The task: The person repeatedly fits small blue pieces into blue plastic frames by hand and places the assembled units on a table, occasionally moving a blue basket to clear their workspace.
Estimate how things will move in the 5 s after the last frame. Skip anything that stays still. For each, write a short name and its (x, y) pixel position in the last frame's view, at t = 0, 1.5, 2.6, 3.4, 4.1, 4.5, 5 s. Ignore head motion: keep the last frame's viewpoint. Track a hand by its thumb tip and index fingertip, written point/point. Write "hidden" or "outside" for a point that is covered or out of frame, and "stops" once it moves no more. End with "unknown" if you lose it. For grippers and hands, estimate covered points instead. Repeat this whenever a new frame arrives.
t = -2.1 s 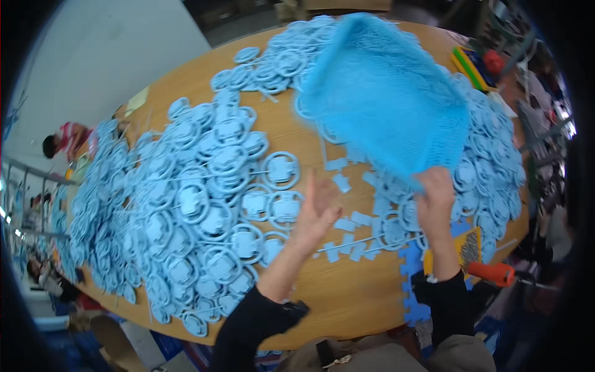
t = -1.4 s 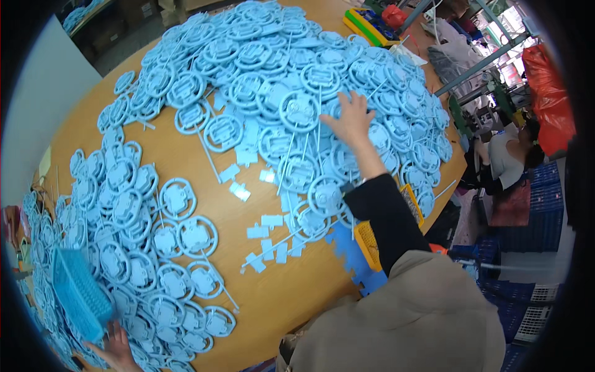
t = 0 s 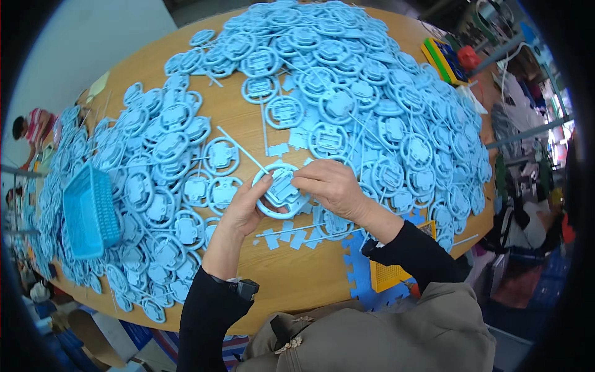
round blue plastic frame with rod: (281, 191) (242, 195) hidden hidden hidden hidden hidden
round blue plastic frame with rod: (284, 112) (284, 112) (230, 213) (230, 189) (165, 129) hidden hidden
round blue plastic frame with rod: (260, 88) (260, 88) (260, 88) (260, 88) (265, 96) (208, 214) (245, 248)
small flat blue plastic piece: (278, 149) (278, 149) (282, 149) (226, 184) hidden hidden hidden
left hand: (270, 174)/(280, 171) (247, 205)/(228, 183) (210, 213)/(217, 200) (223, 198)/(206, 184) (146, 143)/(122, 143) (249, 232)/(203, 193) (241, 238)/(249, 218)
right hand: (307, 186)/(298, 181) (253, 189)/(253, 186) (292, 155)/(282, 149) (232, 180)/(234, 173) (274, 107)/(268, 102) (219, 176)/(218, 175) (252, 189)/(240, 195)

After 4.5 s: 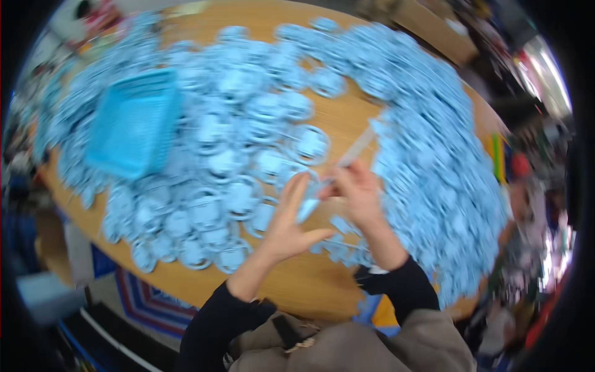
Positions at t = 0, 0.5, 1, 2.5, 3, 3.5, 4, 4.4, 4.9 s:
round blue plastic frame with rod: (310, 199) (322, 247) (317, 195) (257, 85) hidden hidden hidden hidden hidden
round blue plastic frame with rod: (409, 186) (409, 186) (409, 186) (405, 180) (335, 211) (313, 200) (326, 209) (269, 127) hidden
round blue plastic frame with rod: (405, 218) (405, 218) (405, 218) (405, 218) (405, 218) (405, 218) (405, 218) (403, 219) (330, 231)
small flat blue plastic piece: hidden hidden hidden hidden hidden (341, 212) (327, 209) hidden hidden
left hand: (329, 233)/(307, 175) (314, 234)/(318, 217) (312, 193)/(309, 184) (312, 167)/(305, 153) (340, 224)/(338, 200) (312, 199)/(312, 196) (327, 220)/(328, 205) (273, 133)/(270, 127) (316, 227)/(315, 215)
right hand: (336, 169)/(331, 168) (350, 196)/(336, 195) (359, 191)/(363, 187) (398, 188)/(416, 174) (343, 213)/(338, 216) (347, 222)/(352, 211) (338, 214)/(329, 209) (391, 223)/(409, 208) (337, 240)/(351, 215)

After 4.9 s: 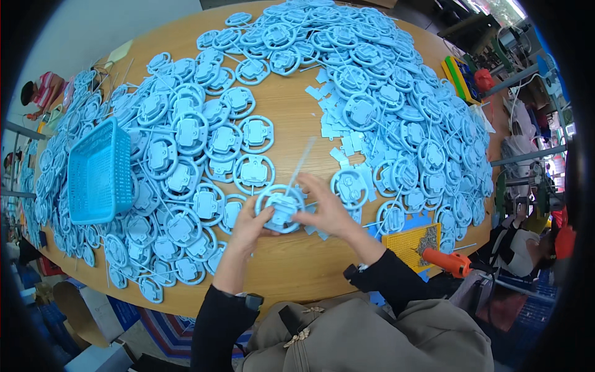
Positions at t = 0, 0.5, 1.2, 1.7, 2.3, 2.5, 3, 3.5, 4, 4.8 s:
round blue plastic frame with rod: (280, 207) (246, 222) (253, 223) (262, 220) hidden hidden hidden hidden hidden hidden
round blue plastic frame with rod: (350, 188) (350, 188) (350, 188) (350, 188) (354, 182) (365, 185) (254, 210) (227, 216) (231, 211) (235, 195)
small flat blue plastic piece: hidden hidden hidden hidden (289, 187) (289, 187) (289, 187) (288, 186) (293, 196) (252, 199)
left hand: (273, 208)/(270, 198) (249, 225)/(241, 211) (261, 215)/(258, 203) (269, 223)/(257, 207) (256, 220)/(259, 213) (284, 233)/(286, 228) (247, 206)/(251, 191) (228, 217)/(226, 201) (233, 211)/(231, 197) (239, 204)/(227, 187)
right hand: (297, 214)/(299, 185) (305, 195)/(309, 188) (279, 225)/(276, 210) (284, 228)/(286, 213) (358, 176)/(365, 160) (376, 176)/(378, 165) (283, 227)/(279, 219) (293, 185)/(292, 180) (298, 198)/(298, 192) (262, 194)/(261, 192)

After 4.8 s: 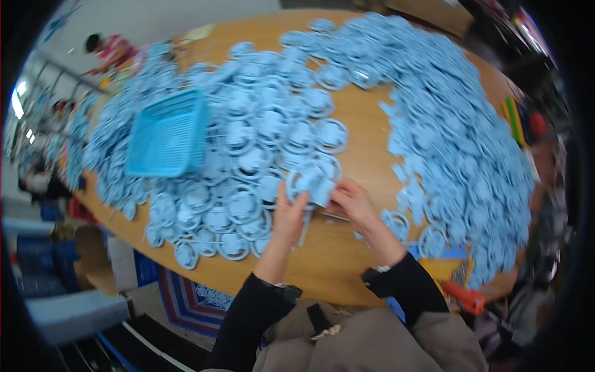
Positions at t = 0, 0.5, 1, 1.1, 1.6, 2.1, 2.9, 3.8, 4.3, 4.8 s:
round blue plastic frame with rod: (310, 184) (321, 185) (332, 198) (339, 199) (360, 214) hidden hidden hidden hidden hidden
round blue plastic frame with rod: hidden (440, 207) (440, 207) (440, 207) (440, 207) (439, 209) (328, 215) (326, 221) (329, 219) (332, 216)
small flat blue plastic piece: (322, 193) (326, 189) (330, 202) (337, 205) hidden hidden hidden hidden hidden hidden
left hand: (308, 194)/(299, 177) (323, 200)/(310, 179) (316, 209)/(312, 187) (324, 209)/(320, 187) (340, 215)/(336, 194) (261, 117)/(261, 117) (334, 225)/(327, 201) (327, 232)/(326, 212) (332, 233)/(326, 212) (333, 225)/(326, 206)
right hand: (330, 191)/(329, 189) (333, 190)/(332, 188) (332, 199)/(328, 194) (337, 199)/(333, 195) (357, 209)/(359, 213) (438, 210)/(458, 199) (386, 206)/(394, 200) (338, 230)/(343, 206) (337, 228)/(339, 211) (339, 225)/(341, 210)

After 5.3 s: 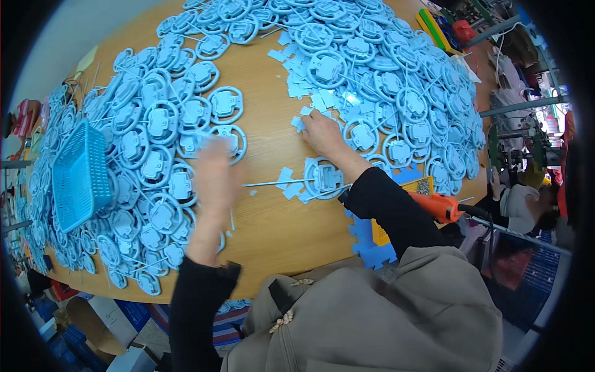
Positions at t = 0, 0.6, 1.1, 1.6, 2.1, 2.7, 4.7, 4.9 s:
round blue plastic frame with rod: (324, 178) (324, 178) (304, 185) (300, 183) (182, 134) (158, 150) hidden hidden
round blue plastic frame with rod: hidden (256, 186) (166, 172) hidden hidden hidden hidden hidden
round blue plastic frame with rod: (374, 173) (374, 173) (374, 173) (374, 173) (280, 155) (242, 143) (169, 192) (188, 190)
left hand: (237, 169)/(226, 139) (268, 196)/(262, 170) (157, 180)/(153, 173) (307, 201)/(302, 173) (191, 148)/(168, 126) (165, 163)/(147, 140) (173, 203)/(162, 189) (143, 195)/(122, 180)
right hand: (307, 130)/(308, 125) (334, 182)/(335, 174) (316, 188)/(321, 168) (307, 188)/(317, 165) (373, 157)/(390, 141) (252, 171)/(241, 132) (280, 110)/(291, 88) (320, 77)/(327, 51)

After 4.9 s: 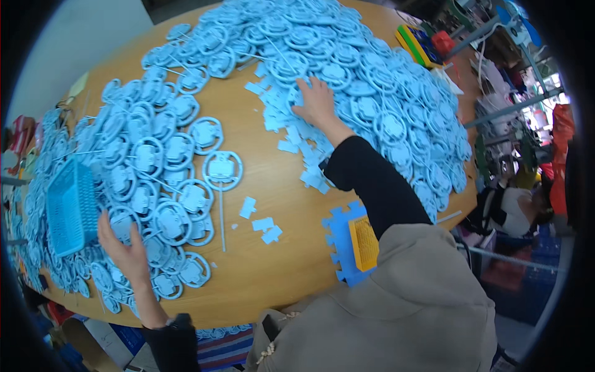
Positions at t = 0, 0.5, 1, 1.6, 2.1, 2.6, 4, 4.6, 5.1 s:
round blue plastic frame with rod: hidden hidden hidden (286, 88) (305, 93) (180, 171) (189, 207) (202, 199) (195, 198)
left hand: (130, 227)/(110, 212) (277, 242)/(270, 217) (279, 246)/(271, 221) (255, 107)/(236, 90) (309, 140)/(298, 119) (176, 189)/(170, 175) (198, 230)/(189, 216) (205, 211)/(183, 199) (203, 211)/(183, 202)
right hand: (297, 106)/(303, 79) (397, 93)/(419, 86) (294, 111)/(304, 83) (279, 107)/(278, 81) (309, 102)/(305, 88) (286, 149)/(276, 135) (206, 211)/(193, 212) (221, 190)/(221, 180) (213, 197)/(217, 184)

